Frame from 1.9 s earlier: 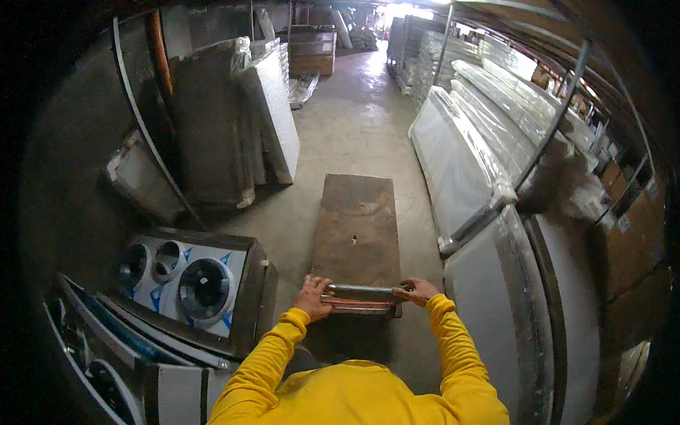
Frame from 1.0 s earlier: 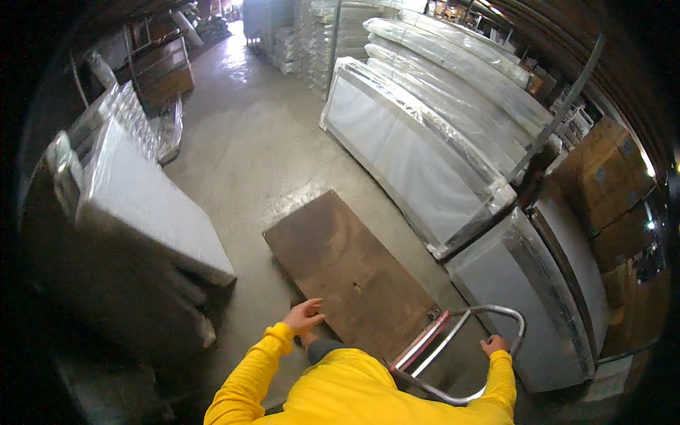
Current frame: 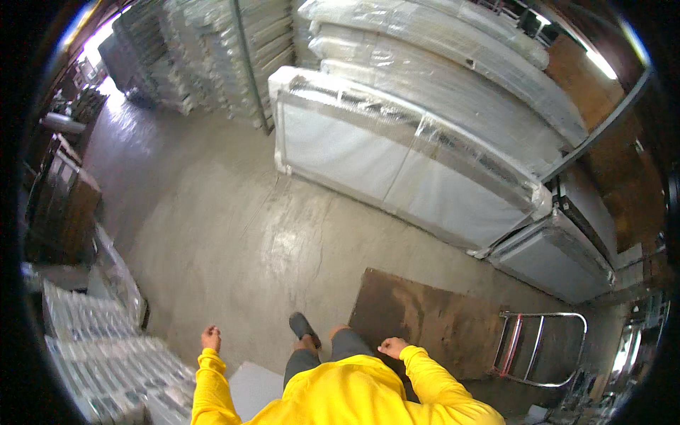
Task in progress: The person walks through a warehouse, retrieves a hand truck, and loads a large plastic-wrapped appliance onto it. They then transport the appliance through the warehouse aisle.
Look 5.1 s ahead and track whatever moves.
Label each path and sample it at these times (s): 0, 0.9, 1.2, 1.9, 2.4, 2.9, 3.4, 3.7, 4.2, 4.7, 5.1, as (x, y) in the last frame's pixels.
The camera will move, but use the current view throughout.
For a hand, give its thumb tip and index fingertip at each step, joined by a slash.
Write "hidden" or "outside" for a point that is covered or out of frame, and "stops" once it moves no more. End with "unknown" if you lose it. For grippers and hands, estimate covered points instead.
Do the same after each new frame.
wooden platform hand truck with metal handle: (438, 327) (438, 327) (438, 327) (438, 327) (438, 327) (438, 327) (438, 327) (426, 333) (414, 333) (404, 318) (389, 304)
large white plastic-wrapped appliance panel: (404, 165) (404, 165) (399, 165) (394, 198) (386, 212) (381, 209) (409, 212) (410, 169) (395, 164) (399, 165) (389, 172)
left hand: (216, 329)/(216, 328) (351, 92)/(348, 90) (360, 112)/(367, 96) (299, 106)/(281, 128) (292, 140)/(287, 159) (299, 133)/(300, 145) (304, 101)/(302, 110) (335, 95)/(330, 90) (338, 98)/(337, 91) (335, 96)/(336, 92) (322, 91)/(324, 89)
right hand: (378, 349)/(383, 348) (454, 148)/(452, 161) (450, 129)/(453, 152) (468, 187)/(460, 211) (462, 218)/(458, 230) (467, 197)/(462, 209) (374, 285)/(369, 288) (353, 318)/(349, 315) (347, 311)/(344, 306) (332, 284)/(332, 280) (322, 260)/(322, 255)

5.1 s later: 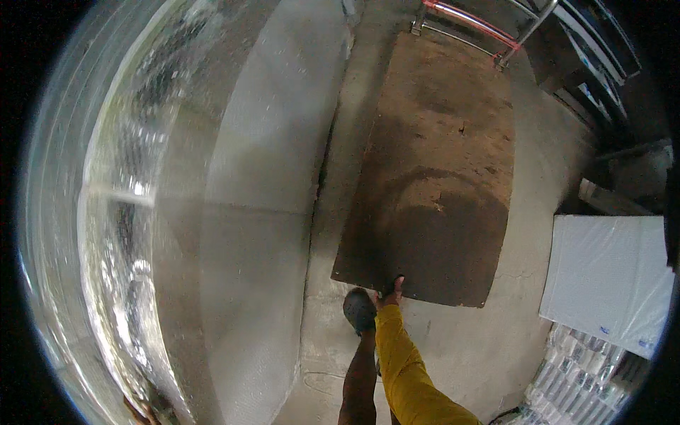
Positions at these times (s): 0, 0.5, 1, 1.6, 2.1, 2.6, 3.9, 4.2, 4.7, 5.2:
wooden platform hand truck with metal handle: (441, 154) (424, 200) (429, 198) (442, 164) (451, 159) (451, 159) (435, 141) (414, 157) (418, 162) (418, 156)
large white plastic-wrapped appliance panel: (218, 207) (221, 221) (219, 211) (211, 191) (229, 200) (257, 181) stops
left hand: (139, 404)/(133, 398) (139, 396)/(122, 386) (135, 389)/(119, 381) (139, 391)/(117, 382) (160, 399)/(140, 402) (322, 309)/(298, 318) (423, 305)/(429, 314) (420, 315)/(417, 310) (400, 291)/(402, 290) (392, 285)/(378, 304)
right hand: (403, 278)/(389, 277) (391, 322)/(381, 317) (392, 318)/(383, 315) (397, 280)/(387, 280) (408, 297)/(405, 298) (583, 202)/(583, 198) (487, 6)/outside (500, 52)/(506, 35) (491, 163)/(486, 172) (486, 177)/(485, 174)

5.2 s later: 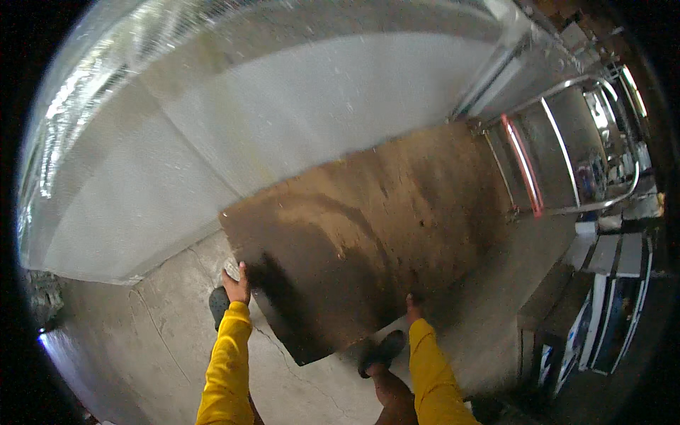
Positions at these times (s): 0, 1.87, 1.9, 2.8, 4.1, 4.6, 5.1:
wooden platform hand truck with metal handle: (377, 225) (495, 95) stops
large white plastic-wrapped appliance panel: (228, 133) (268, 140) (266, 142) (270, 171) (290, 186) (249, 183) (242, 187)
left hand: (243, 264)/(222, 268) (94, 131)/(82, 106) (93, 130)/(82, 106) (65, 152)/(80, 165) (82, 245)/(99, 250) (118, 254)/(131, 252) (121, 252)/(132, 251)
right hand: (408, 296)/(411, 298) outside/(435, 15) outside/(434, 12) (406, 17)/(419, 34) (424, 110)/(421, 127) (426, 149)/(418, 159) (396, 151)/(389, 157)

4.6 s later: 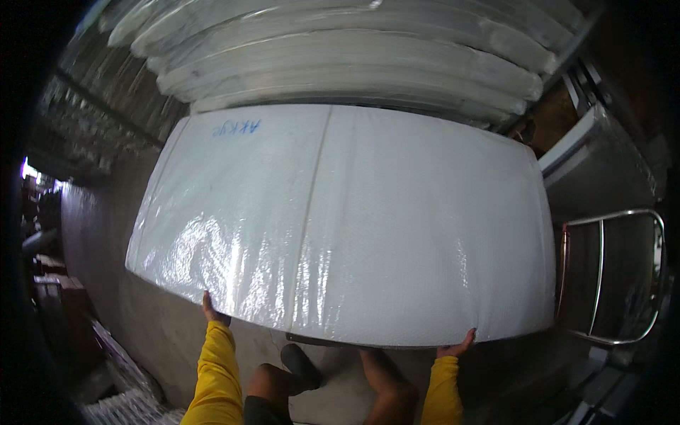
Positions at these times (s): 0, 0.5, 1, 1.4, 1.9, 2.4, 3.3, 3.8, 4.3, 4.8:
wooden platform hand truck with metal handle: (579, 276) (579, 276) (579, 276) (579, 276) (579, 276) (579, 276) (559, 273) (551, 261) (550, 263) (545, 271)
large white plastic-wrapped appliance panel: (335, 223) (306, 240) (307, 253) (345, 253) (322, 245) (318, 235) (363, 213) (347, 221) (358, 205) (422, 214)
left hand: (204, 292)/(215, 285) (205, 283)/(213, 276) (207, 284)/(213, 276) (202, 281)/(213, 274) (211, 294)/(221, 284) (215, 292)/(207, 292) (276, 257)/(284, 273) (270, 259)/(272, 266) (263, 267)/(264, 269) (483, 278)/(480, 275)
right hand: (474, 333)/(469, 323) (457, 320)/(452, 309) (459, 323)/(453, 313) (460, 328)/(456, 320) (464, 317)/(460, 308) (460, 314)/(455, 306) (634, 347)/(633, 343) (624, 330)/(618, 331) (622, 335)/(617, 331) unknown

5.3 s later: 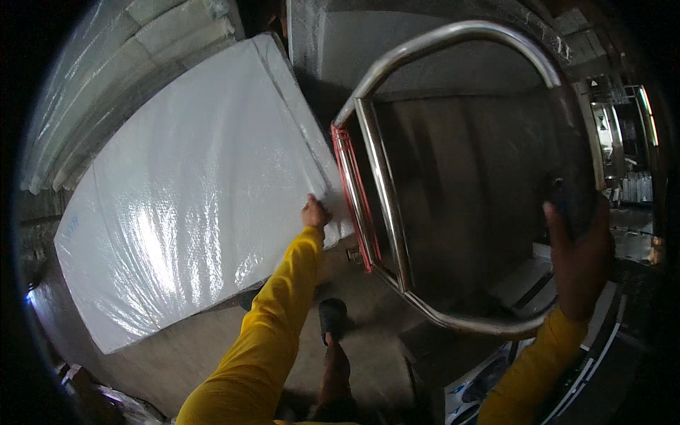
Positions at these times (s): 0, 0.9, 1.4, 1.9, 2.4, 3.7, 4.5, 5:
wooden platform hand truck with metal handle: (363, 200) (394, 183) (374, 174) (344, 183) (344, 178) (358, 218) (367, 212) (341, 200)
large white plastic-wrapped appliance panel: (191, 197) (203, 211) (185, 219) (169, 220) (167, 216) (196, 221) (202, 225) (155, 239)
left hand: (317, 192)/(328, 202) (345, 246)/(343, 252) (314, 257)/(300, 252) (151, 296)/(149, 300) (148, 291)/(153, 293) (345, 262)/(336, 262) (362, 278)/(354, 276) (207, 328)/(213, 327)
right hand: (554, 207)/(588, 196) (557, 158)/(574, 159) (569, 162)/(598, 151) (452, 196)/(487, 158) (442, 193)/(469, 165) (546, 285)/(554, 265) (559, 243)/(565, 233) (417, 231)/(425, 223)

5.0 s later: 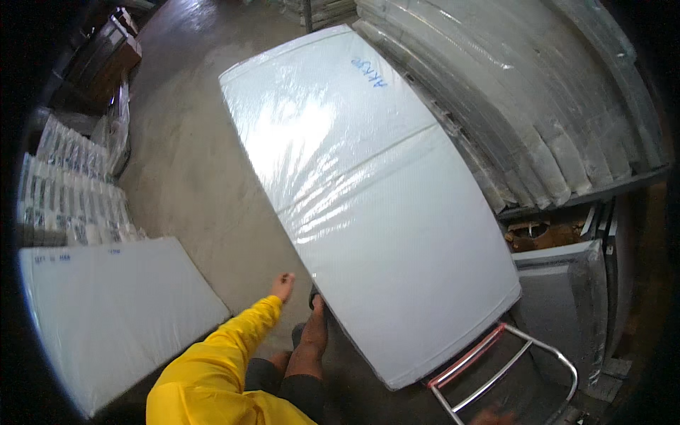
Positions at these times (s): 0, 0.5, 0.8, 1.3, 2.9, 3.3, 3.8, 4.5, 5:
large white plastic-wrapped appliance panel: (367, 197) (360, 158) (361, 157) (361, 181) (360, 167) (371, 170) (392, 208) (398, 218) (387, 220)
left hand: (295, 277)/(291, 277) (244, 175)/(245, 186) (241, 154)/(243, 165) (251, 139)/(254, 148) (307, 196)/(311, 188) (322, 185)/(310, 176) (304, 174)/(301, 173) (308, 162)/(300, 172) (307, 154)/(301, 160)
right hand: (498, 396)/(503, 396) (379, 166)/(389, 173) (375, 170)/(381, 177) (379, 168)/(370, 170) (317, 348)/(321, 355) (388, 345)/(389, 349) (436, 355)/(440, 364) (420, 361)/(410, 365) (399, 342)/(398, 346)

